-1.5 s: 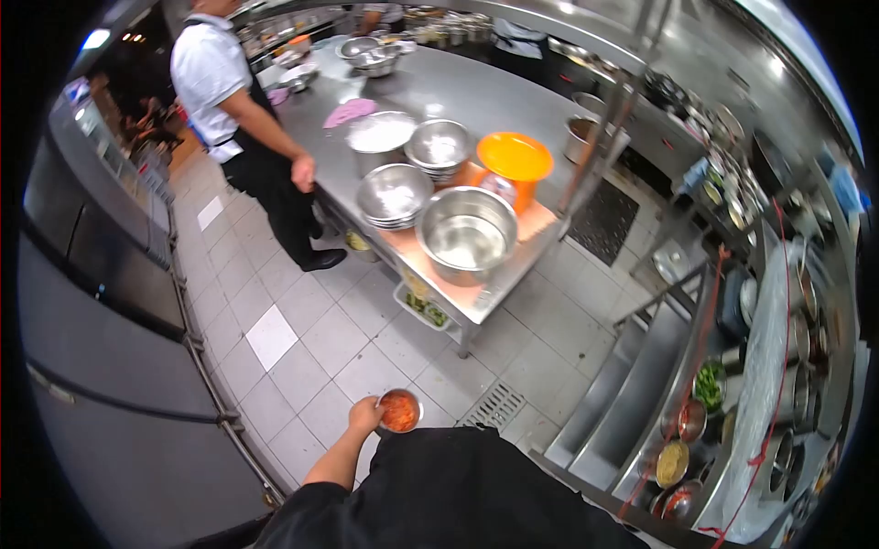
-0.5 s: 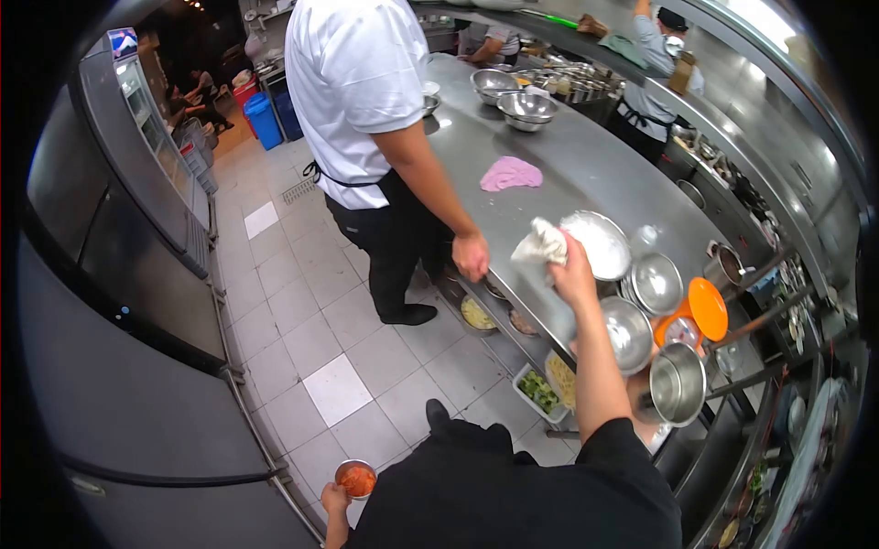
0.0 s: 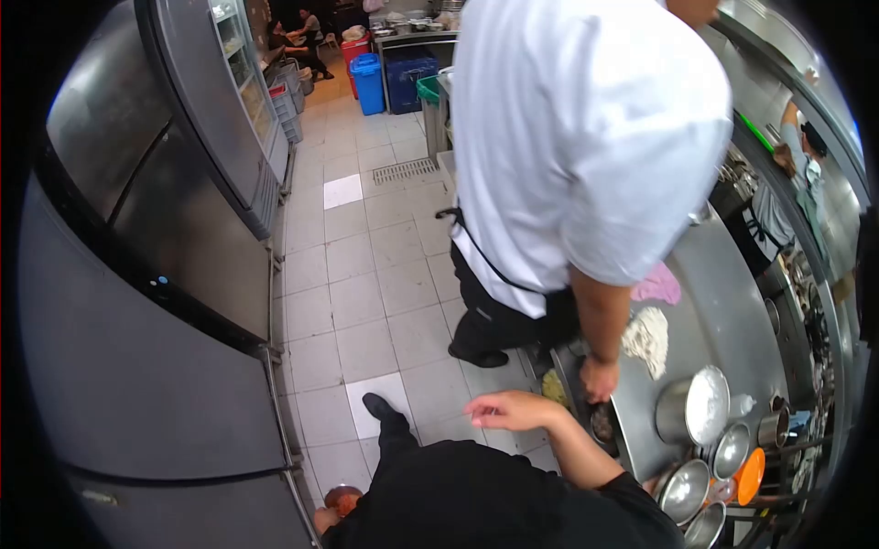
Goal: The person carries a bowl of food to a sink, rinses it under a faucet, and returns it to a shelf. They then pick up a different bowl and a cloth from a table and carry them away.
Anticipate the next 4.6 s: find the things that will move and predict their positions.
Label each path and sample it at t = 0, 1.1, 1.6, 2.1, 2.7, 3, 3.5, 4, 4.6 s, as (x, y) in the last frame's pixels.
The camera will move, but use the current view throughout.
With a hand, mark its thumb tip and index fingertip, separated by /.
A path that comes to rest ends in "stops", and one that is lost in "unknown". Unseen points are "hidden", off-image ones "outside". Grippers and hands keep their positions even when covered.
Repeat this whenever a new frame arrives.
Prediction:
small steel bowl of orange-red food: (343, 501) (285, 244) (309, 166) (342, 104) (346, 88) (394, 62) (457, 46) (493, 56) (508, 72)
left hand: (334, 499)/(333, 504) (280, 239)/(275, 246) (306, 163)/(300, 168) (336, 102)/(332, 104) (355, 87)/(352, 88) (392, 59)/(390, 61) (455, 43)/(456, 45) (483, 51)/(482, 53) (477, 69)/(483, 71)
right hand: (482, 418)/(473, 407) (414, 196)/(416, 203) (415, 194)/(417, 198) (403, 138)/(402, 141) (428, 76)/(429, 80) (436, 69)/(436, 72) (469, 45)/(470, 48) (497, 55)/(498, 56) (512, 70)/(512, 71)

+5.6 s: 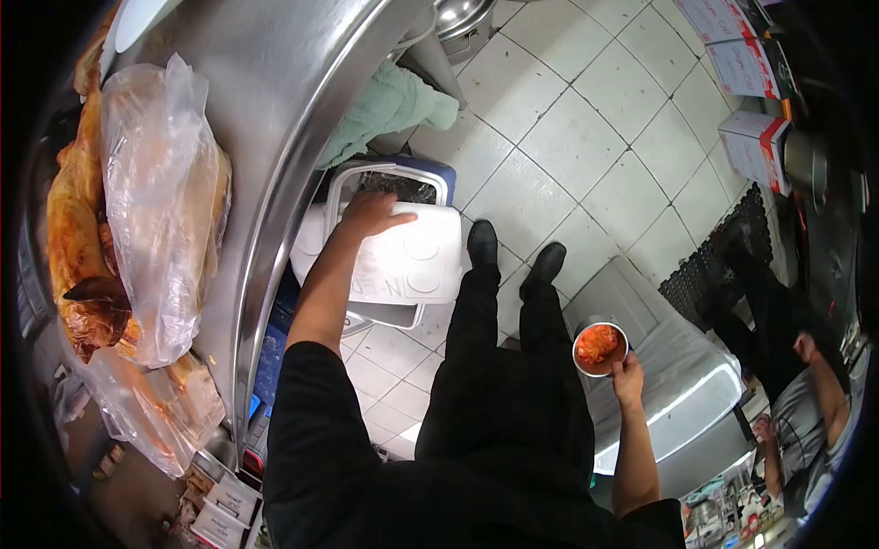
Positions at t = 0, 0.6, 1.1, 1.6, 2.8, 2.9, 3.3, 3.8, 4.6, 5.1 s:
small steel bowl of orange-red food: (600, 349) (604, 347) (598, 336) (606, 323) (600, 328) (598, 325) (596, 320) stops
white cooler lid: (380, 254) (392, 266) (392, 266) (392, 266) (402, 260) (394, 264) (397, 248) (398, 247) (400, 249) (407, 242)
white cooler carry handle: (331, 220) (406, 232) (410, 240) (374, 248) (324, 246) stops
left hand: (412, 216)/(389, 208) (461, 273)/(447, 251) (421, 299)/(388, 274) (375, 290)/(358, 279) (345, 269)/(345, 274) (343, 267)/(338, 268) (350, 232)/(337, 234) (460, 260)/(408, 235) (368, 259)/(348, 267) (361, 243)/(341, 249)
right hand: (617, 358)/(616, 354) (619, 358)/(619, 356) (615, 344)/(616, 344) (622, 331)/(623, 330) (618, 334)/(622, 335) (616, 332)/(619, 332) (614, 327)/(616, 326) (611, 318)/(615, 317) stops

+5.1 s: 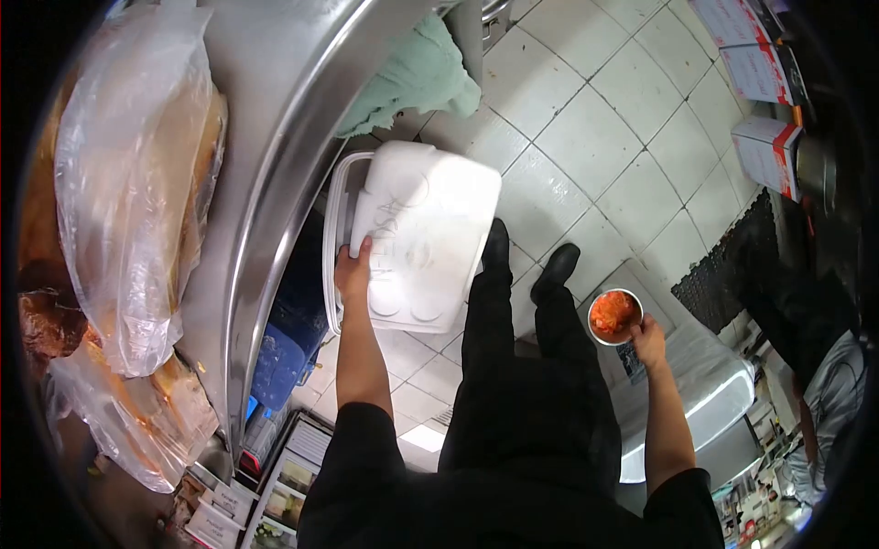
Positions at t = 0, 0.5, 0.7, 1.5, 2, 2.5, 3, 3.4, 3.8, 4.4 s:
small steel bowl of orange-red food: (615, 317) (621, 316) (616, 309) (614, 303) (623, 303) (618, 308) (629, 287) (629, 302) (619, 307) (626, 298)
white cooler lid: (422, 237) (435, 256) (441, 256) (423, 246) (424, 252) (431, 251) (431, 251) (448, 239) (449, 244) (422, 252)
white cooler carry handle: (330, 240) (330, 240) (330, 240) (330, 240) (330, 240) (337, 239) (401, 233) (439, 248) (439, 248) (341, 237)
left hand: (371, 237)/(349, 243) (355, 253)/(339, 262) (402, 247)/(372, 237) (374, 228)/(357, 230) (365, 220)/(356, 227) (386, 217)/(344, 213) (407, 268)/(385, 265) (397, 224)/(378, 221) (416, 214)/(393, 201) (351, 234)/(343, 240)
right hand: (637, 323)/(640, 320) (639, 324)/(641, 322) (635, 316)/(639, 314) (631, 310)/(634, 310) (640, 313)/(643, 313) (636, 314)/(638, 313) (645, 298)/(644, 296) (645, 313)/(646, 313) (636, 316)/(638, 317) (642, 307)/(645, 308)

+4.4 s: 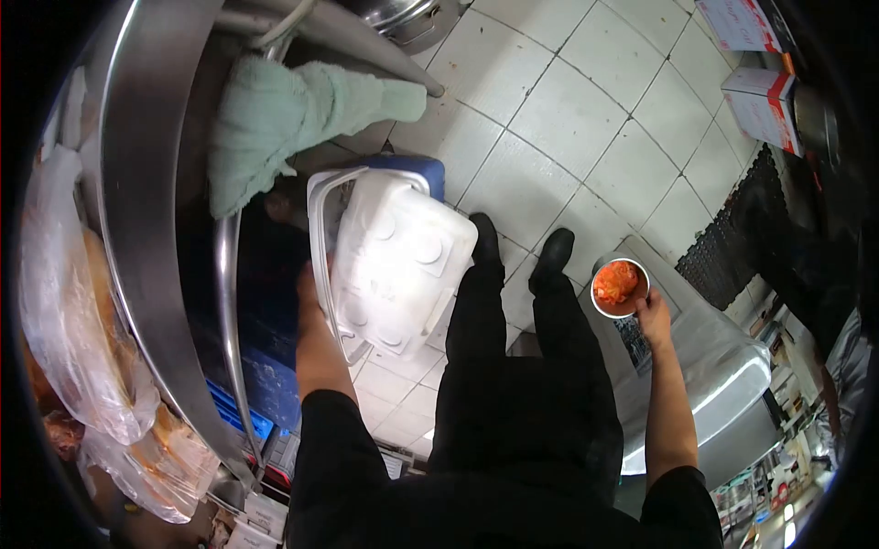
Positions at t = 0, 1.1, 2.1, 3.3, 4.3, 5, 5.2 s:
small steel bowl of orange-red food: (619, 288) (638, 301) hidden hidden hidden hidden hidden
white cooler lid: (401, 264) (369, 263) (397, 190) stops
white cooler carry handle: (319, 261) (302, 274) hidden hidden hidden hidden hidden
left hand: (326, 257)/(322, 263) (432, 307)/(415, 278) unknown
right hand: (639, 297)/(642, 297) (656, 311)/(658, 311) unknown

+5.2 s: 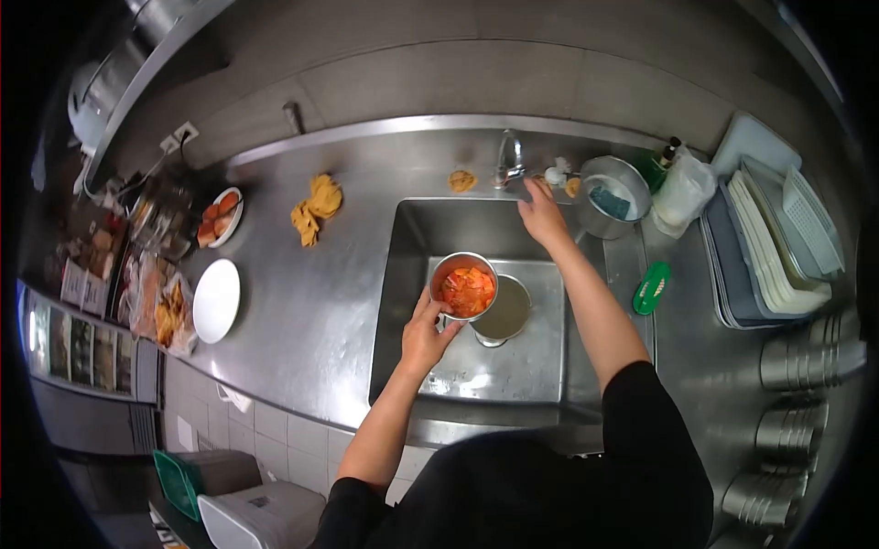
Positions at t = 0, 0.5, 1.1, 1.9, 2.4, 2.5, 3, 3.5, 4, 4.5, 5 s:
small steel bowl of orange-red food: (464, 287) (504, 235) (529, 235) (527, 233) (524, 241) (525, 241) (524, 234) (518, 233) (520, 233) (520, 241) (515, 248)
left hand: (460, 319)/(448, 310) (500, 261)/(487, 251) (524, 263)/(513, 250) (521, 261)/(511, 248) (516, 267)/(508, 256) (517, 266)/(508, 255) (517, 263)/(508, 251) (512, 260)/(503, 249) (514, 260)/(504, 250) (514, 267)/(505, 254) (508, 275)/(498, 262)
right hand: (520, 200)/(527, 178) (543, 236)/(546, 222) (512, 249)/(507, 229) (507, 251)/(511, 231) (502, 257)/(500, 250) (507, 256)/(504, 253) (505, 257)/(508, 230) (504, 237)/(501, 225) (501, 247)/(501, 233) (498, 252)/(509, 230) (490, 257)/(494, 241)

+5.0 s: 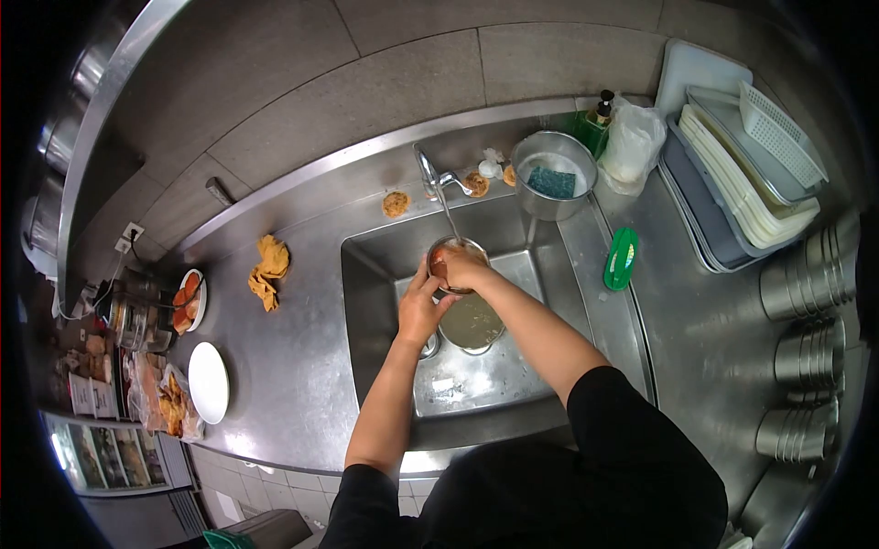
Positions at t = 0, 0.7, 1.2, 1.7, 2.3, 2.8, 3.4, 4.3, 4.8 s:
small steel bowl of orange-red food: (457, 265) (454, 265) (445, 279) (435, 279) (441, 275) (459, 237) (456, 238) (460, 241) (465, 239)
left hand: (458, 295)/(444, 285) (454, 296)/(440, 285) (443, 308)/(432, 294) (428, 309)/(430, 287) (434, 276)/(438, 268) (454, 261)/(445, 250) (455, 260)/(445, 252) (458, 269)/(449, 258) (460, 268)/(449, 259)
right hand: (439, 278)/(440, 258) (428, 264)/(435, 254) (428, 285)/(428, 271) (414, 268)/(408, 263) (417, 254)/(407, 256) (439, 221)/(435, 219) (456, 233)/(452, 229) (453, 235)/(445, 231) (460, 266)/(448, 250)

